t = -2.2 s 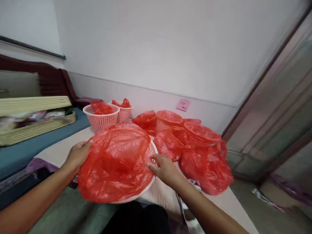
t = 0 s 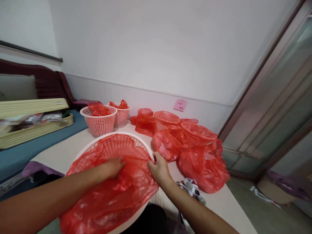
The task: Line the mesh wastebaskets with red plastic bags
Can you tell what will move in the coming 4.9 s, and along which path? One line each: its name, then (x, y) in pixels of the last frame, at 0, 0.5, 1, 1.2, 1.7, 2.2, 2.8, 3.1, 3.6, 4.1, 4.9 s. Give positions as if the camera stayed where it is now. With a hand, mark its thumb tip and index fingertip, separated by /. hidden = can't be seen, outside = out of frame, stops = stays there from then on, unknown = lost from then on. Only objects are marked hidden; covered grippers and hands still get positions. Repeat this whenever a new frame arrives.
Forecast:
white mesh wastebasket: (111, 182) (107, 184) (108, 186) (109, 185) (109, 187) (108, 188) (112, 187) (113, 187) (114, 187) (117, 188) (118, 190)
red plastic bag: (111, 186) (108, 191) (110, 191) (111, 190) (109, 192) (108, 190) (113, 187) (115, 186) (118, 187) (120, 187) (118, 189)
left hand: (122, 175)/(125, 165) (127, 156)/(123, 159) (135, 155)/(140, 149) (137, 155)/(141, 151) (132, 158)/(131, 157) (123, 138)/(121, 138) (122, 133)/(116, 136) (123, 132)/(116, 136) (123, 131)/(116, 135) (123, 131)/(117, 135) (115, 128)/(112, 135)
right hand: (150, 161)/(150, 160) (147, 162)/(146, 161) (149, 162)/(149, 161) (150, 162)/(150, 161) (150, 161)/(150, 162) (149, 161)/(151, 163) (151, 154)/(151, 157) (153, 149)/(155, 157) (151, 150)/(155, 157) (156, 154)/(159, 160) (141, 148)/(142, 148)

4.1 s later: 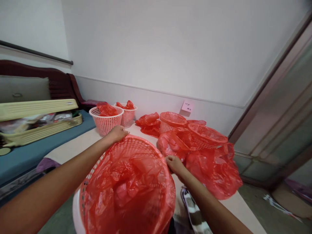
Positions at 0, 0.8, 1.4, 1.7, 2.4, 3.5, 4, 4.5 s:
white mesh wastebasket: (124, 189) (126, 191) (133, 188) (136, 187) (134, 188) (134, 187) (134, 186) (138, 181)
red plastic bag: (128, 189) (127, 191) (133, 188) (136, 187) (136, 188) (135, 187) (135, 186) (139, 181)
left hand: (130, 132)/(124, 136) (124, 129)/(120, 136) (131, 149)/(125, 150) (130, 141)/(125, 146) (138, 147)/(132, 148) unknown
right hand: (163, 156)/(167, 163) (148, 149)/(149, 150) (157, 146)/(158, 147) (159, 147)/(160, 147) (157, 147)/(158, 147) (156, 147)/(157, 147) (156, 147)/(158, 147) (159, 145)/(160, 146)

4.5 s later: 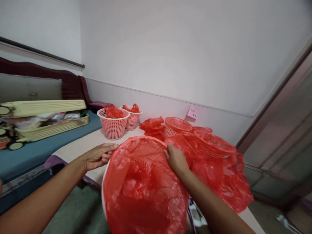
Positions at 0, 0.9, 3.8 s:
white mesh wastebasket: (144, 186) (147, 185) (136, 162)
red plastic bag: (145, 186) (149, 182) (137, 157)
right hand: (166, 150)/(167, 151) (167, 150)/(169, 150) (168, 154)/(163, 156)

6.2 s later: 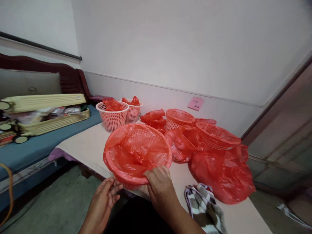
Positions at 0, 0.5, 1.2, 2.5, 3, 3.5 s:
left hand: (116, 179)/(115, 178) (126, 184)/(128, 186) (125, 168)/(122, 172) (130, 168)/(128, 168) (131, 181)/(130, 180) (133, 181)/(130, 177)
right hand: (150, 180)/(143, 176) (148, 194)/(138, 189) (159, 189)/(153, 190) (169, 182)/(162, 175) (160, 175)/(155, 167) (160, 175)/(155, 168)

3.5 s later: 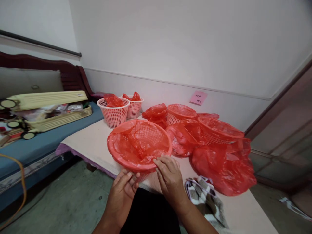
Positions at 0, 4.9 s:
red plastic bag: (139, 146) (141, 173)
right hand: (159, 167)/(154, 160) (143, 147)/(139, 142)

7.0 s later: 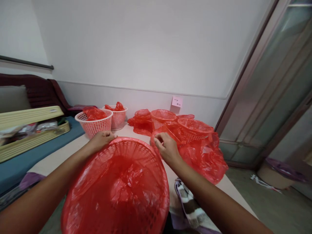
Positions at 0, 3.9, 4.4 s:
white mesh wastebasket: (117, 189) (114, 178) (112, 179)
red plastic bag: (118, 187) (116, 179) (115, 180)
right hand: (154, 140)/(154, 142) (145, 147)/(146, 147) (144, 146)/(145, 146)

